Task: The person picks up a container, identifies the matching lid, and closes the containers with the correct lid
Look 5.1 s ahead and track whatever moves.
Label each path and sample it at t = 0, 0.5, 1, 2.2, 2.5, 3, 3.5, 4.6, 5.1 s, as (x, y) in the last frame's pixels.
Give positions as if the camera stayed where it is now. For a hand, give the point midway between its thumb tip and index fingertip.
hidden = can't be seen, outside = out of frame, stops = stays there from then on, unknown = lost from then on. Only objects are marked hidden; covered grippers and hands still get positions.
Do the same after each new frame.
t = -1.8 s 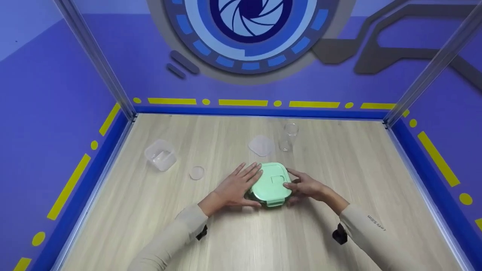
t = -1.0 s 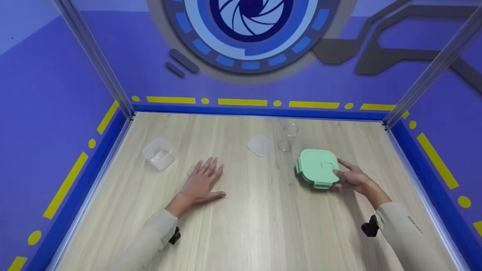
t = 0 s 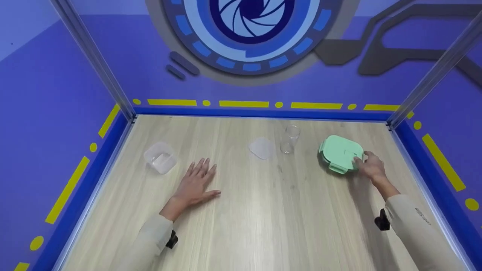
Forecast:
tall clear jar: (290, 139) (290, 139) (290, 140) (282, 162) (273, 170) (269, 172) (270, 169) stops
small round translucent lid: (197, 176) (197, 176) (197, 176) (197, 176) (197, 176) (197, 176) (198, 175) (242, 165) (250, 162)
right hand: (362, 157) (321, 147) (296, 143) (286, 166) (278, 174) (274, 176) (274, 173) stops

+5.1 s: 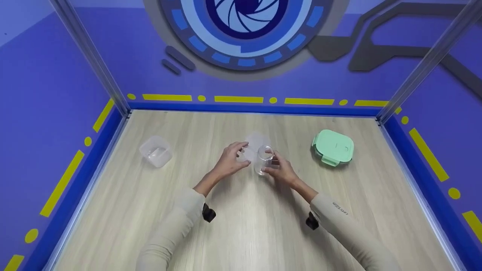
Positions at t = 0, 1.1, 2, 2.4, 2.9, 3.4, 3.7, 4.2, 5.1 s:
small round translucent lid: (246, 154) (262, 151) stops
left hand: (252, 155) (265, 152) (268, 153) stops

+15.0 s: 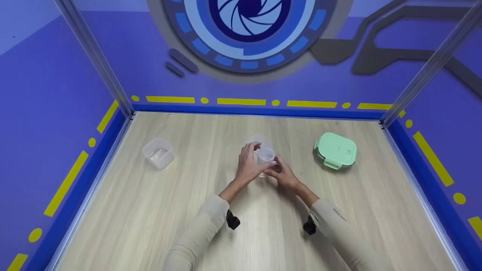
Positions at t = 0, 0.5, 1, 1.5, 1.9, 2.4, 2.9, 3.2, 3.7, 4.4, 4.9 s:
tall clear jar: (264, 165) (264, 164) (264, 165) (264, 165) (264, 165) (265, 165) (264, 165) (263, 165) (263, 164) (279, 162) (293, 149)
small round translucent lid: (266, 154) (266, 154) (266, 154) (266, 154) (266, 155) (266, 154) (266, 155) (265, 155) (265, 155) (282, 153) (296, 140)
left hand: (271, 156) (271, 156) (270, 157) (270, 157) (269, 156) (271, 158) (270, 158) (269, 157) (269, 158) (231, 156) (211, 165)
right hand: (268, 165) (268, 166) (269, 165) (267, 163) (267, 163) (268, 163) (267, 163) (267, 163) (266, 164) (282, 162) (297, 151)

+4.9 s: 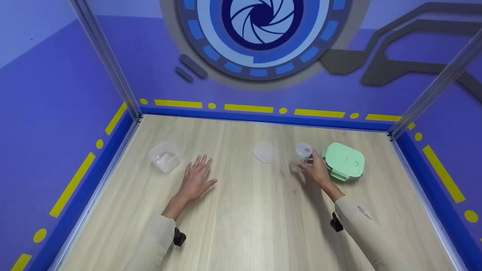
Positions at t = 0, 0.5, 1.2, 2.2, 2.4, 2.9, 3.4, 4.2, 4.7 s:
square translucent plastic container: (165, 157) (165, 157) (165, 157) (165, 157) (165, 157) (166, 154) (175, 156) (243, 176) (253, 179)
right hand: (303, 160) (304, 151) (315, 155) (319, 185) (317, 187) (316, 191) (317, 192) (311, 183) (298, 169)

